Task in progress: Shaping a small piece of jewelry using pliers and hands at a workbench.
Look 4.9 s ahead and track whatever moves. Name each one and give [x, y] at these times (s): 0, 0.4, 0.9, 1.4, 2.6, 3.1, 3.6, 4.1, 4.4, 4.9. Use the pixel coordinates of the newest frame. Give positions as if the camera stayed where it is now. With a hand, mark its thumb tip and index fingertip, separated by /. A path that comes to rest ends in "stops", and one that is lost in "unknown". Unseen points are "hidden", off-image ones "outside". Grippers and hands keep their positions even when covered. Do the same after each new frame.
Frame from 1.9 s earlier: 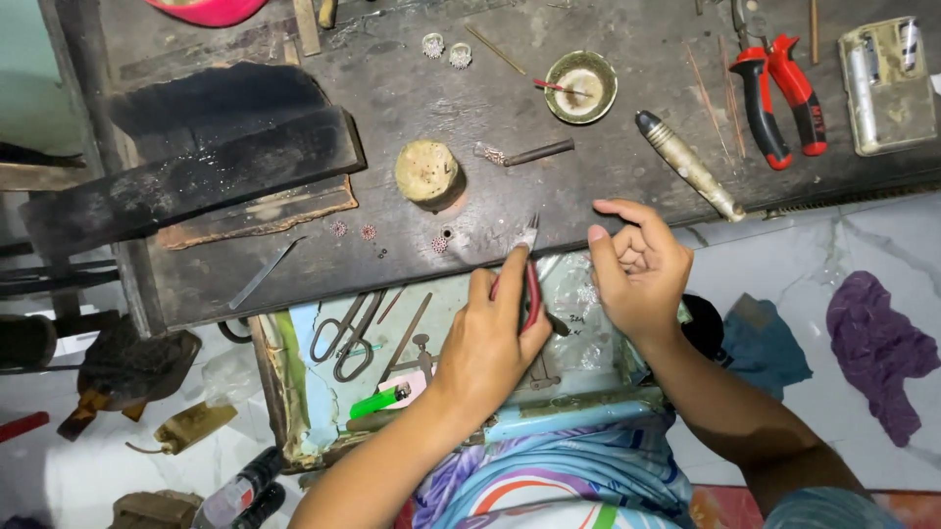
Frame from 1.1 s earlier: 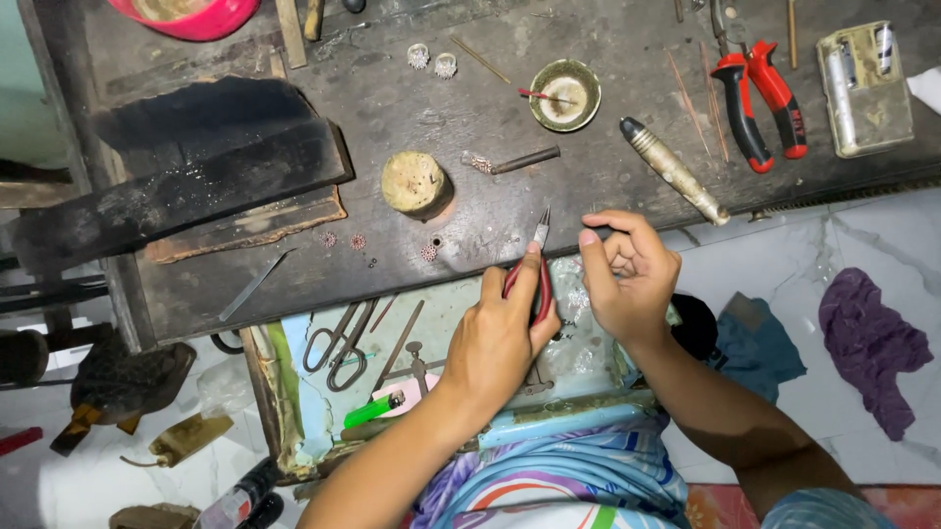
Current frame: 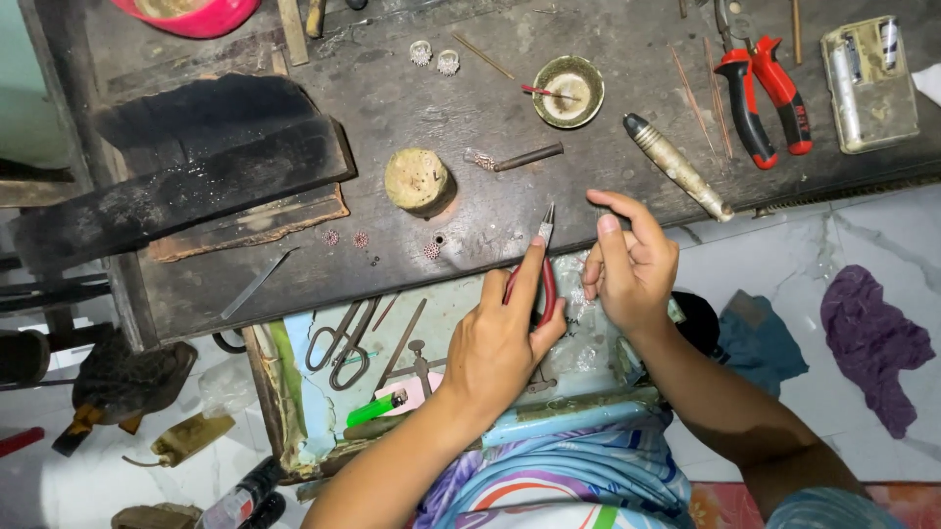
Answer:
small red-handled pliers: [543, 262] [542, 265] [541, 261] [537, 259] [314, 283] [321, 279] [382, 321] [399, 338] stops
left hand: [561, 304]/[543, 243] [559, 304]/[542, 242] [560, 303]/[540, 241] [558, 302]/[535, 240] [337, 288]/[348, 264] [335, 287]/[358, 257] [394, 323]/[423, 301] [408, 338]/[435, 325] [408, 337]/[436, 328] [409, 342]/[435, 348]
right hand: [608, 220]/[586, 196] [604, 224]/[584, 203] [599, 226]/[579, 208] [588, 228]/[571, 214] [485, 285]/[482, 274] [417, 284]/[407, 247] [443, 288]/[438, 256] [446, 307]/[451, 293] [449, 311]/[458, 293] [450, 314]/[461, 296]

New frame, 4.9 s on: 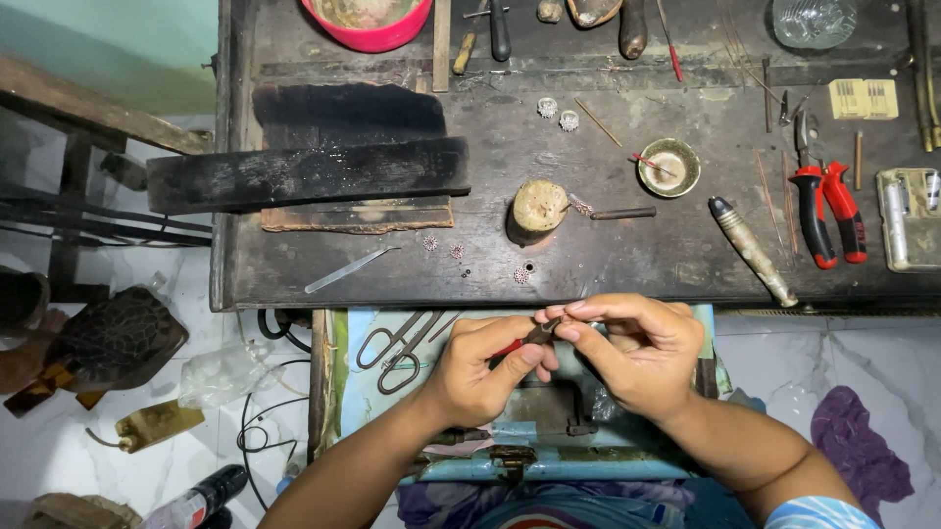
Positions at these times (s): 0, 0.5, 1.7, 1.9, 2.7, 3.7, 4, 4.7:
small copper wire ring: [560, 319] [559, 328] [555, 331] [556, 333] [553, 331] [553, 335] [556, 338] [569, 323]
left hand: [539, 343]/[555, 354] [546, 347]/[547, 379] [542, 348]/[544, 380] [541, 348]/[543, 379] [542, 346]/[544, 382] [540, 344]/[543, 371] [540, 351]/[543, 382] [535, 354]/[546, 355]
right hand: [567, 328]/[582, 313] [559, 334]/[570, 319] [563, 340]/[573, 310] [561, 336]/[569, 322] [562, 334]/[570, 320] [564, 339]/[573, 322] [564, 338]/[570, 334] [572, 321]/[581, 327]

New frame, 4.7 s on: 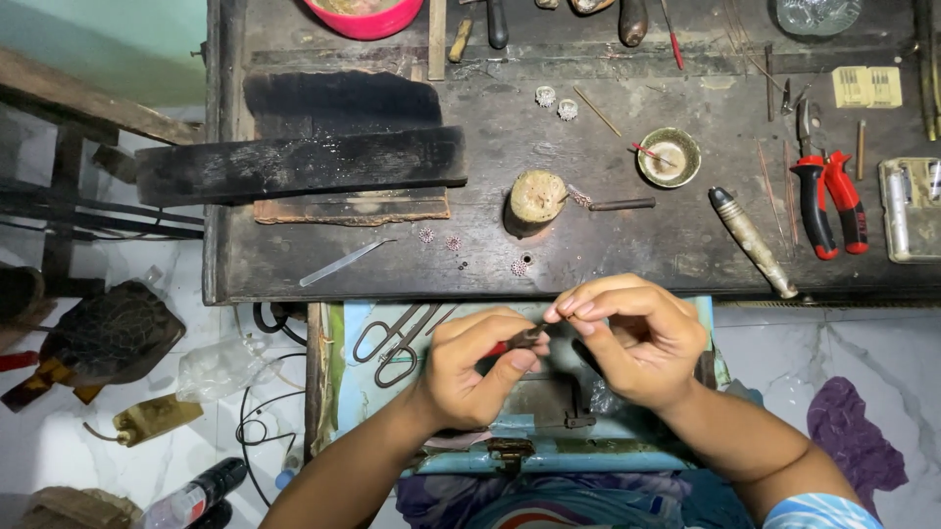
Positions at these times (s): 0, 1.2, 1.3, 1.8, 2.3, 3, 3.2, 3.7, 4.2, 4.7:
small red-handled pliers: [515, 341] [496, 361] [497, 359] [511, 352] [519, 355] [509, 357] stops
small copper wire ring: [568, 316] [532, 344] [532, 344] [594, 243] [540, 254] [543, 293] [531, 306] hidden hidden hidden
round copper filigree ornament: [518, 267] [518, 267] [518, 267] [518, 267] [518, 267] [519, 289] [522, 305] [523, 307] [527, 308] [531, 312]
left hand: [533, 348]/[544, 348] [527, 339]/[525, 347] [525, 339]/[524, 347] [531, 348]/[547, 345] [525, 356]/[516, 347] [519, 297]/[515, 281] [524, 309]/[521, 292] [524, 314]/[521, 294] [522, 319]/[523, 300] [524, 322]/[526, 309]
right hand: [571, 314]/[580, 320] [534, 343]/[540, 348] [533, 342]/[541, 349] [608, 248]/[606, 240] [546, 258]/[546, 246] [546, 297]/[547, 289] [538, 305]/[535, 301] [540, 307]/[535, 301] [538, 314]/[541, 303] [538, 320]/[542, 312]

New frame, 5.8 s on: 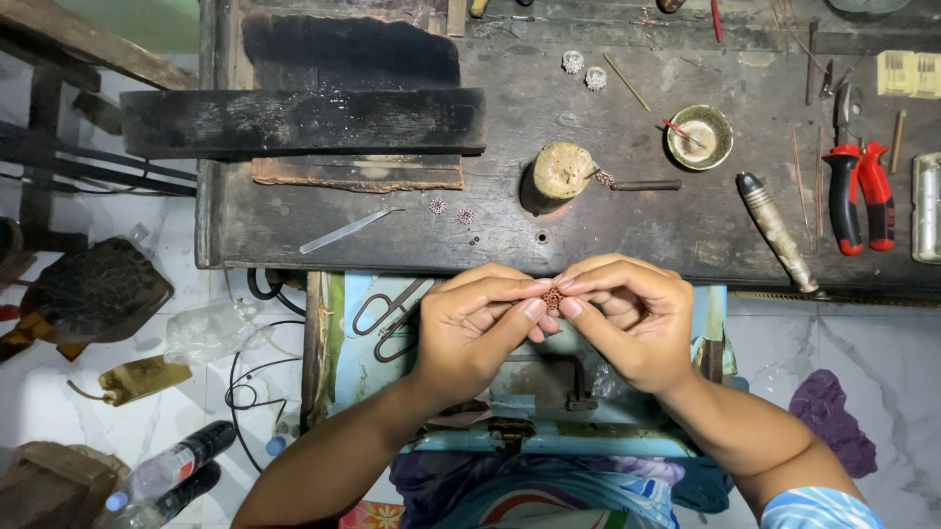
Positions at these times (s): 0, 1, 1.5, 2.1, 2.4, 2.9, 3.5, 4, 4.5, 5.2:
dark iron scissors: [398, 310] [398, 310] [398, 310] [398, 310] [403, 324] [454, 345] [573, 324] [567, 323] stops
round copper filigree ornament: [553, 297] [557, 299] [540, 273] [520, 252] stops
left hand: [544, 305]/[550, 290] [548, 307]/[553, 293] [533, 280]/[539, 264] [484, 270]/[487, 257] [408, 343]/[389, 323] [418, 369]/[420, 333] [552, 364]/[535, 356] [542, 359]/[530, 358] [538, 353]/[525, 357] [541, 355]/[506, 372]
right hand: [562, 302]/[567, 294] [559, 306]/[570, 295] [548, 274]/[549, 274] [590, 237]/[599, 233] [596, 256]/[606, 238] [631, 262]/[638, 239] [652, 268]/[643, 260] [644, 271]/[638, 266] [641, 270]/[632, 265] [639, 255]/[633, 253]

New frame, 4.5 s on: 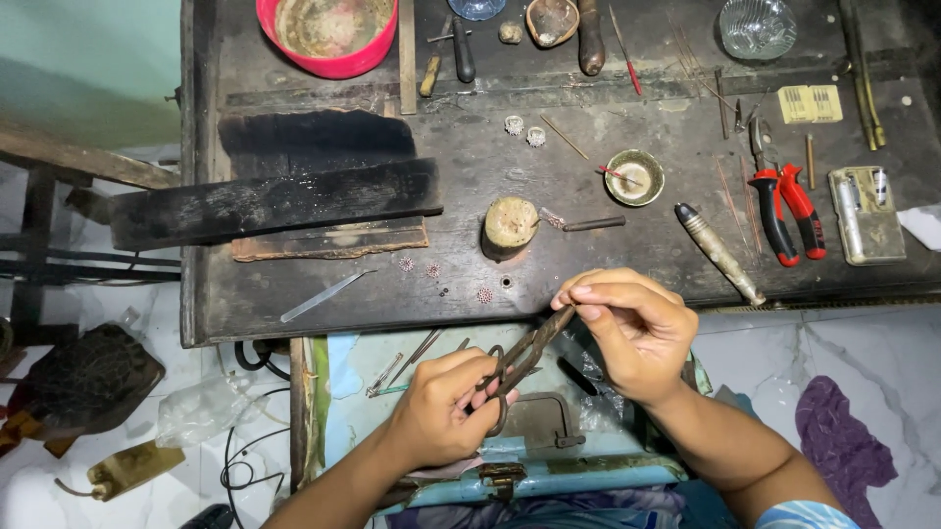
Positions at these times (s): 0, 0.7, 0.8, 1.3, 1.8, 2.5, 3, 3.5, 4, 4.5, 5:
small red-handled pliers: [497, 385] [497, 385] [497, 385] [497, 385] [505, 380] [519, 387] [506, 364] [492, 381] [486, 379] [486, 386] [484, 387]
dark iron scissors: [522, 359] [523, 354] [524, 354] [399, 367] stops
small copper wire ring: [572, 304] [571, 293] [573, 294] hidden hidden hidden [525, 349] [525, 388] [528, 391] [528, 403] [527, 405]
left hand: [509, 391]/[496, 396] [512, 392]/[480, 413] [512, 397]/[498, 408] [390, 397]/[366, 387] [479, 378]/[492, 366] [505, 363]/[539, 372] [510, 360]/[529, 337] [500, 354]/[509, 354] [496, 356]/[511, 349] [509, 368]/[501, 370] [506, 368]/[498, 372]
right hand: [584, 301]/[576, 298] [581, 289]/[576, 287] [583, 287]/[578, 288] [574, 299]/[576, 290] [571, 311]/[581, 285] [562, 327]/[571, 311] [537, 347]/[544, 342] [520, 388]/[522, 377] [523, 394]/[526, 387] [520, 401]/[527, 399] [520, 404]/[529, 405]

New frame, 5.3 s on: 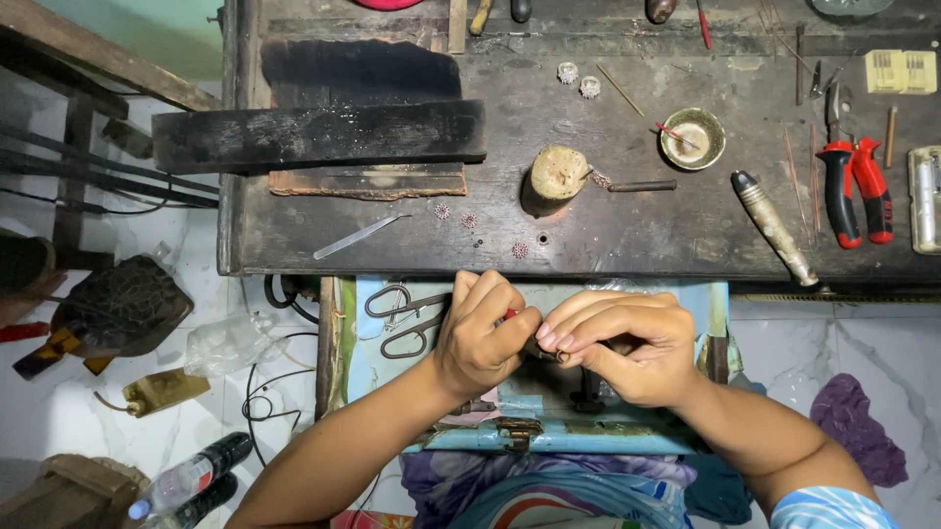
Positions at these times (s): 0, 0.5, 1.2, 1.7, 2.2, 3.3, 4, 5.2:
small red-handled pliers: [526, 332] [552, 334] [547, 336] [546, 335] [549, 335] [542, 343] stops
small copper wire ring: [562, 357] [579, 340] [571, 330] [565, 328] [567, 326] [565, 332] [564, 337] [559, 342]
left hand: [543, 319]/[531, 324] [552, 346]/[554, 315] [553, 343]/[562, 350] [551, 340]/[561, 359] [554, 340]/[559, 360] [549, 345]/[550, 361] stops
right hand: [558, 351]/[566, 354] [576, 340]/[579, 335] [579, 325]/[573, 324] [571, 326]/[575, 319] [574, 324]/[577, 321] [565, 334]/[574, 330] [566, 340]/[576, 332] [562, 346]/[572, 324]

